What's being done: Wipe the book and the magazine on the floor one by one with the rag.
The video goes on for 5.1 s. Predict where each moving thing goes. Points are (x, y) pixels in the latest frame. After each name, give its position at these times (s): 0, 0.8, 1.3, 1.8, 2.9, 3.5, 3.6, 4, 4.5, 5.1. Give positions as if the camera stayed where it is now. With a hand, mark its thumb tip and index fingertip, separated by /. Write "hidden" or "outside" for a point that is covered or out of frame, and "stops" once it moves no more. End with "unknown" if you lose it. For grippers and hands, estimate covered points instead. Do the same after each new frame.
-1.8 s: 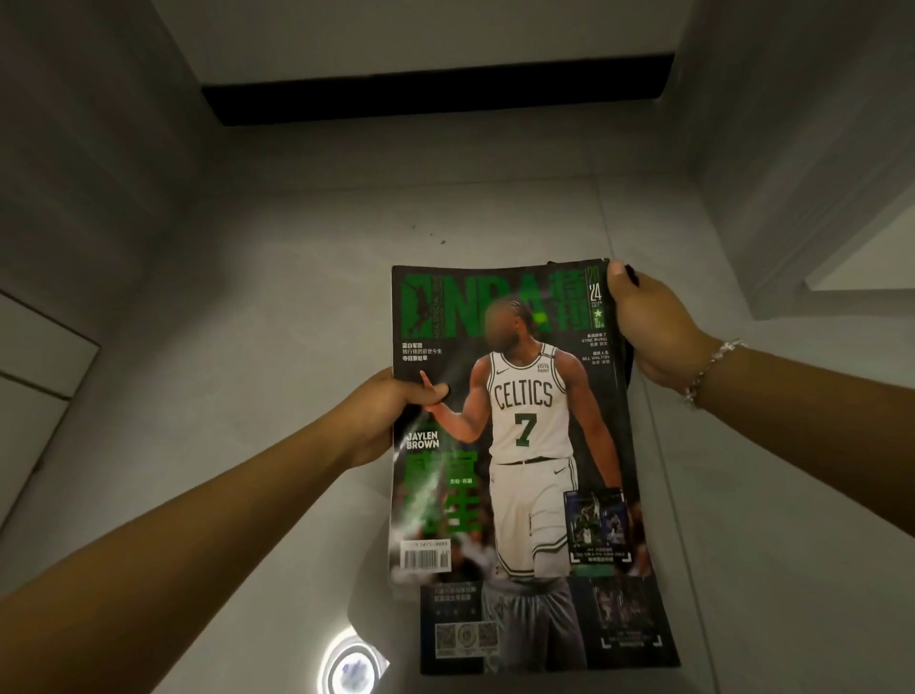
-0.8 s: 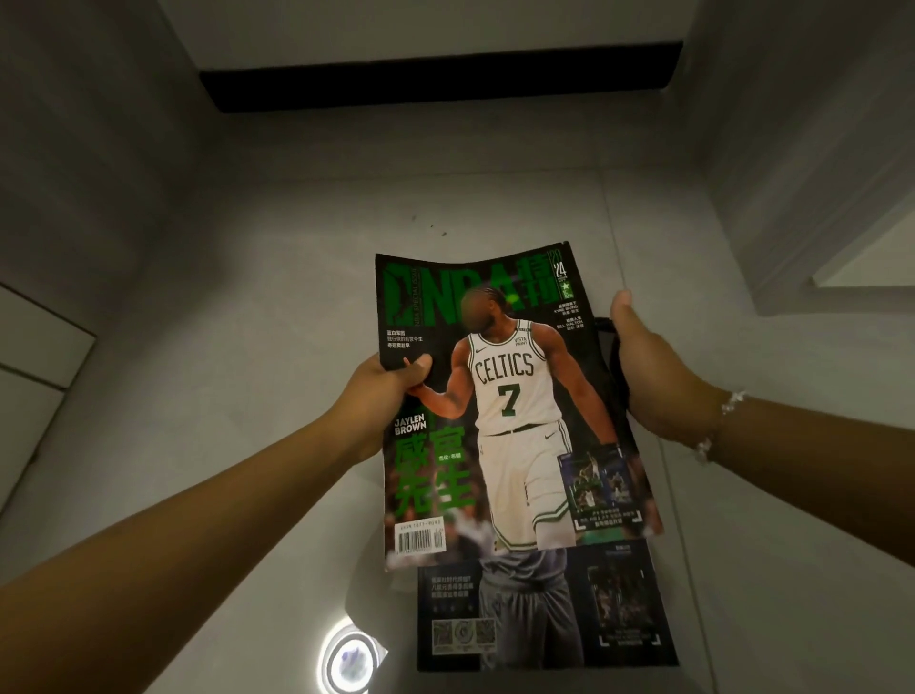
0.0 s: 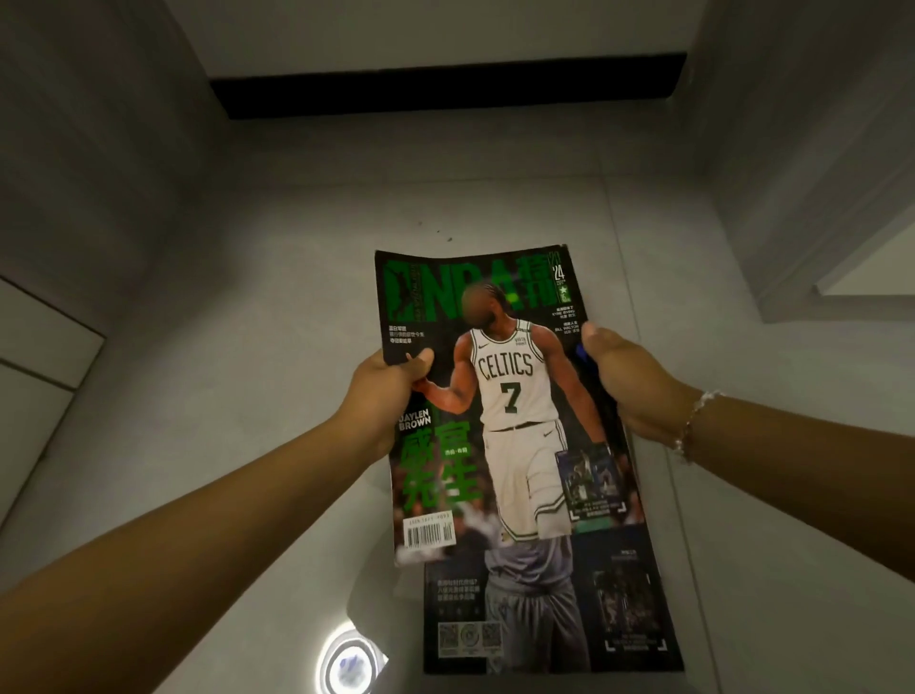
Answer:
NBA magazine with green Celtics cover: (503, 395) (450, 369) (456, 387) (495, 384) hidden hidden hidden hidden hidden hidden
gray and blue rag: (588, 352) (664, 499) (615, 454) (553, 395) hidden hidden hidden hidden hidden hidden
left hand: (431, 356)/(438, 346) (382, 344)/(382, 334) (397, 339)/(398, 330) (454, 284)/(487, 315) unknown
right hand: (582, 317)/(559, 343) (600, 414)/(618, 453) (572, 367)/(570, 404) (485, 309)/(473, 334) unknown

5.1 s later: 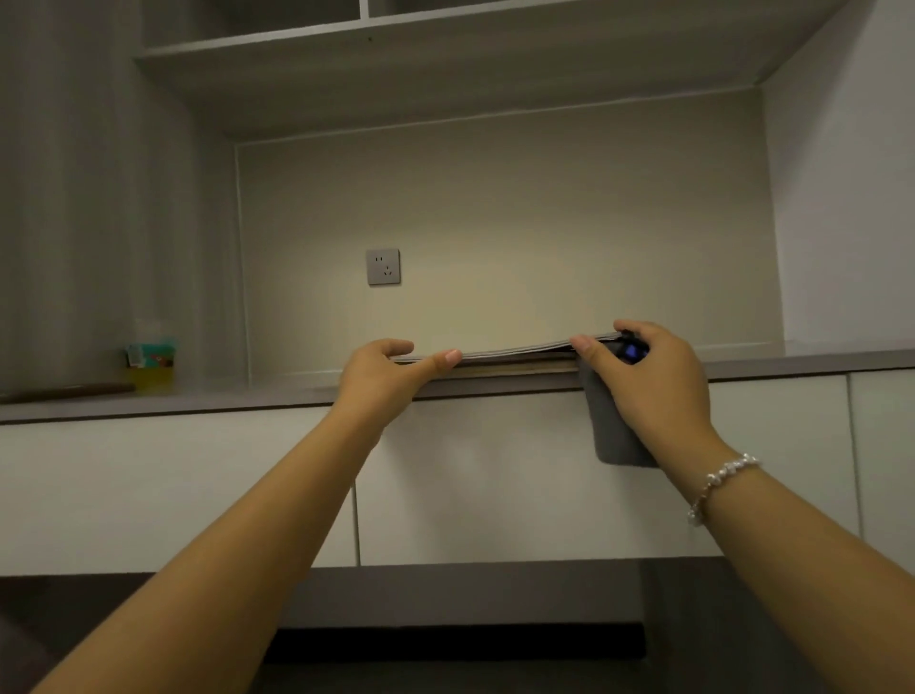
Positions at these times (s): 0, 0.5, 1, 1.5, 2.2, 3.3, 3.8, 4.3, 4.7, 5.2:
gray and blue rag: (619, 408) (554, 597) outside outside outside outside outside outside outside outside
left hand: (460, 349)/(416, 343) (464, 402)/(423, 381) outside outside outside outside outside outside outside outside
right hand: (577, 326)/(612, 309) (542, 476)/(537, 482) outside outside outside outside outside outside outside outside

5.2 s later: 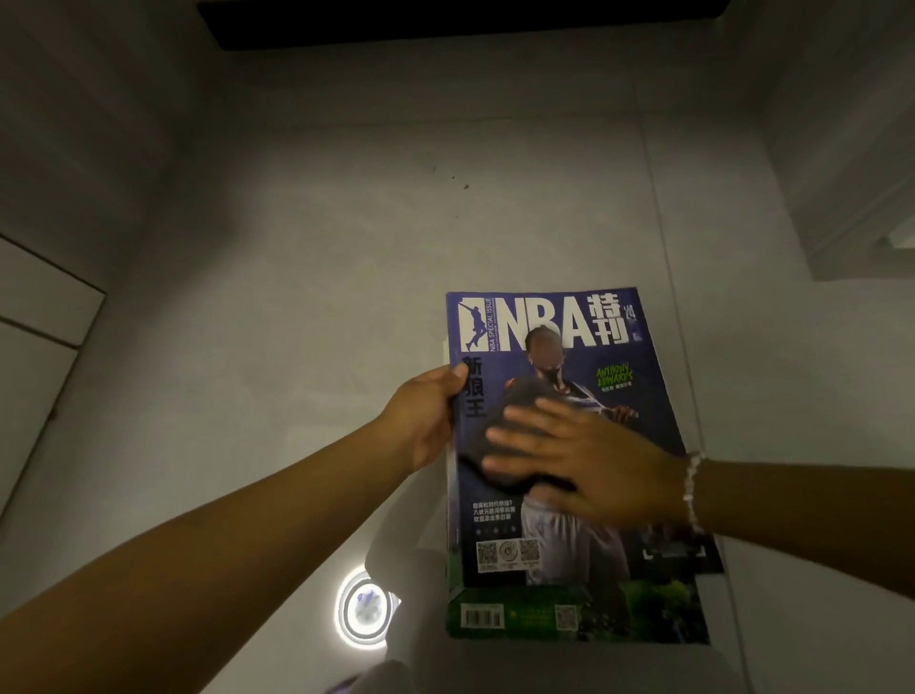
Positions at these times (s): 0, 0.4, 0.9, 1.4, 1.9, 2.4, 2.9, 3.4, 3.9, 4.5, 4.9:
NBA magazine with blue Wolves cover: (569, 424) (548, 388) (547, 384) (550, 385) (552, 386) (549, 385) (555, 390) (573, 383) (559, 376) (547, 426) (547, 426)
gray and blue rag: (512, 429) (521, 415) (558, 412) (623, 371) (544, 360) (493, 378) (488, 350) (573, 316) (674, 269) (666, 292) (552, 381)
left hand: (463, 367)/(485, 368) (440, 357)/(459, 354) (452, 366)/(460, 353) (451, 366)/(455, 352) (443, 363)/(459, 350) (428, 356)/(459, 350) (430, 333)/(466, 343) (478, 319)/(501, 317) (439, 331)/(451, 328) (463, 387)/(433, 364) (450, 382)/(437, 381)
right hand: (523, 483)/(483, 451) (518, 458)/(487, 417) (541, 458)/(519, 415) (597, 394)/(587, 353) (532, 396)/(512, 361) (491, 417)/(463, 379) (478, 358)/(475, 332) (530, 317)/(530, 338) (621, 257)/(601, 267) (657, 246)/(649, 250) (524, 424)/(496, 379)

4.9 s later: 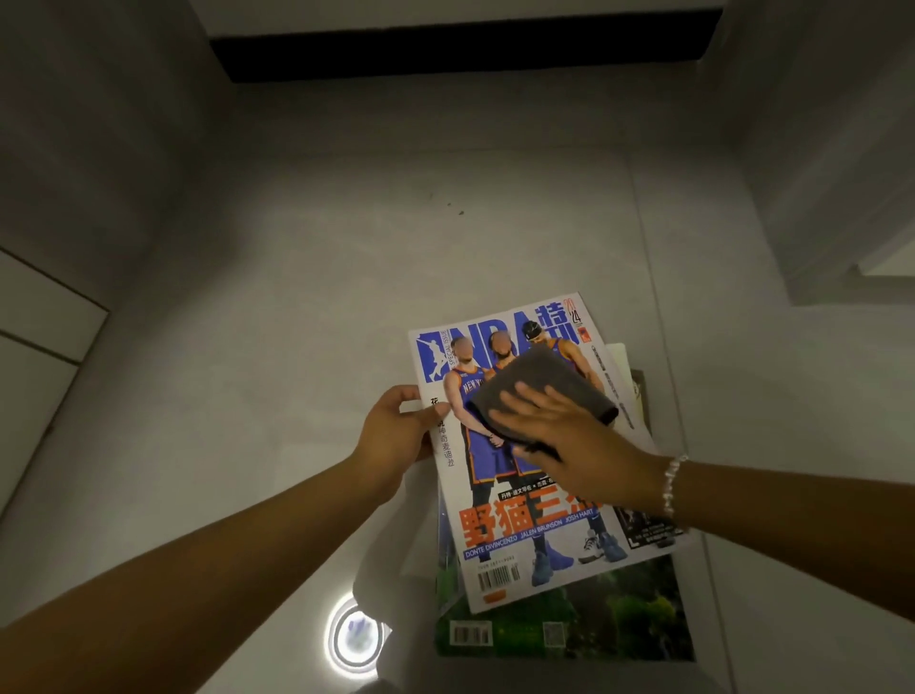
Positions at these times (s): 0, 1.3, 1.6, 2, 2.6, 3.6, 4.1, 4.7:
gray and blue rag: (540, 398) (511, 322) (461, 356) (520, 345) (494, 442) (600, 376) (608, 417) (535, 511)
right hand: (513, 439)/(487, 396) (492, 350)/(471, 317) (443, 388)/(416, 364) (487, 387)/(472, 343) (483, 507)/(449, 462) (559, 413)/(544, 377) (595, 460)/(566, 420) (537, 577)/(497, 532)

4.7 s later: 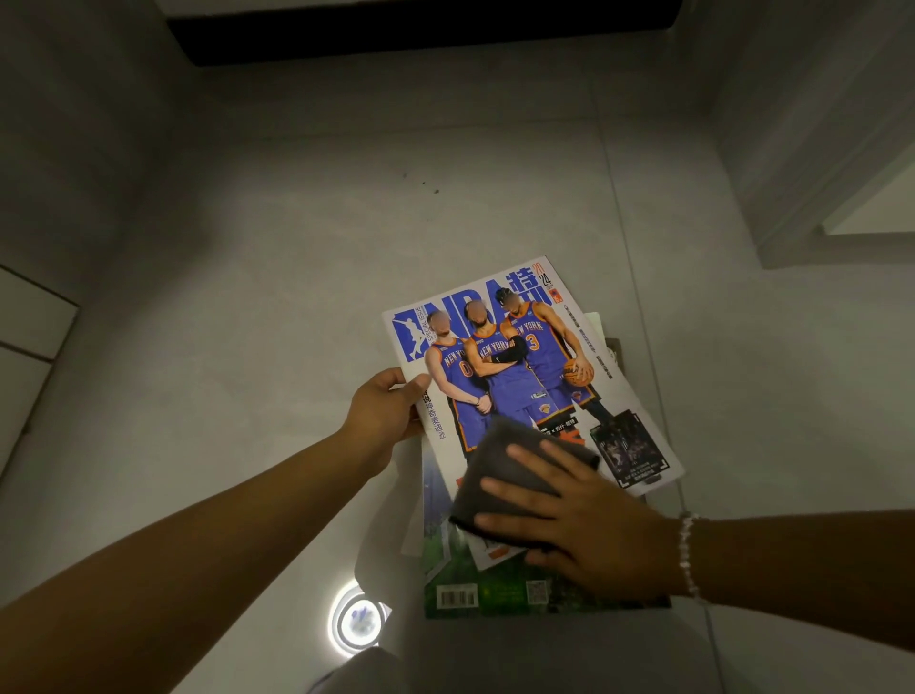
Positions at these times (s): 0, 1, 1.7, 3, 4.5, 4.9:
NBA magazine with blue Wolves cover: (519, 403) (512, 403) (496, 390) (457, 377) (495, 381) (501, 226)
gray and blue rag: (518, 479) (617, 303) (597, 279) (657, 486) (541, 353) (562, 144)
left hand: (426, 376)/(421, 376) (448, 361)/(447, 346) (429, 342)/(431, 326) (393, 345)/(378, 330) (445, 227)/(463, 258) (419, 24)/(409, 26)
right hand: (521, 542)/(481, 502) (636, 252)/(616, 279) (593, 229)/(564, 259) (611, 408)/(608, 421) (425, 347)/(453, 322) (468, 133)/(424, 92)

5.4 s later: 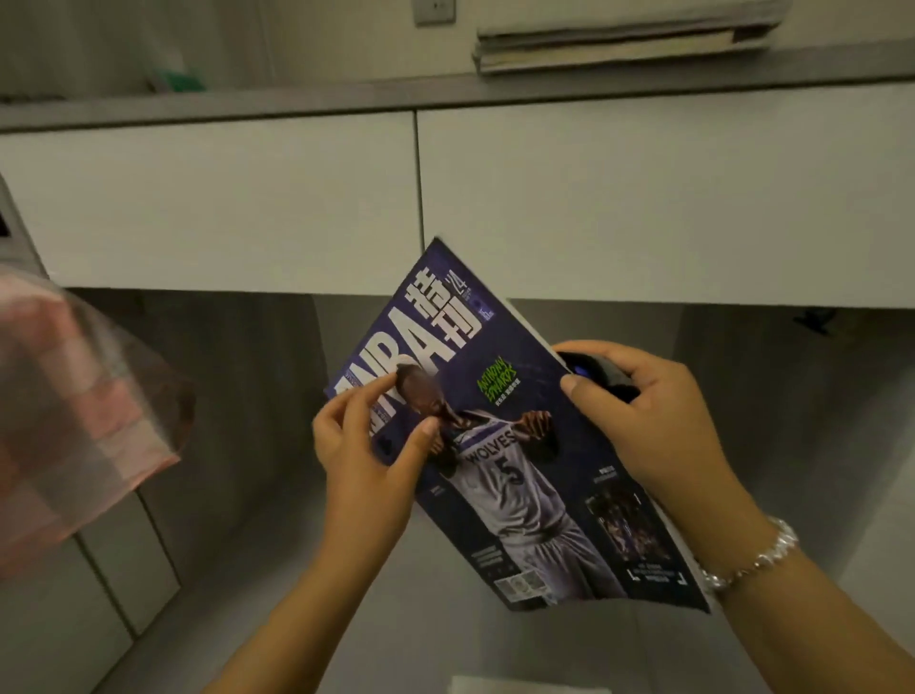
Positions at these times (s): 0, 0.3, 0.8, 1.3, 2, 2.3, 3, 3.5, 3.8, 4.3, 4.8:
NBA magazine with blue Wolves cover: (500, 446) (543, 308) (622, 3) outside outside outside outside hidden hidden hidden hidden
gray and blue rag: (600, 378) (709, 242) (870, 50) (798, 100) (770, 75) (762, 83) (649, 257) (558, 536) (548, 670) outside outside
magazine with landscape cover and red title: (526, 685) (526, 685) (526, 685) (526, 685) (526, 685) (526, 685) (526, 685) (526, 685) (526, 685) (526, 685) outside
left hand: (440, 425)/(407, 370) (462, 350)/(384, 276) (472, 75)/(439, 22) outside outside outside (558, 165)/(532, 136) (487, 490)/(488, 477) (461, 628)/(459, 625) outside outside
right hand: (561, 371)/(550, 354) (662, 236)/(668, 206) outside outside outside/(780, 4) outside/(781, 29) (649, 167)/(650, 217) (536, 489)/(536, 494) (526, 617)/(526, 631) outside outside

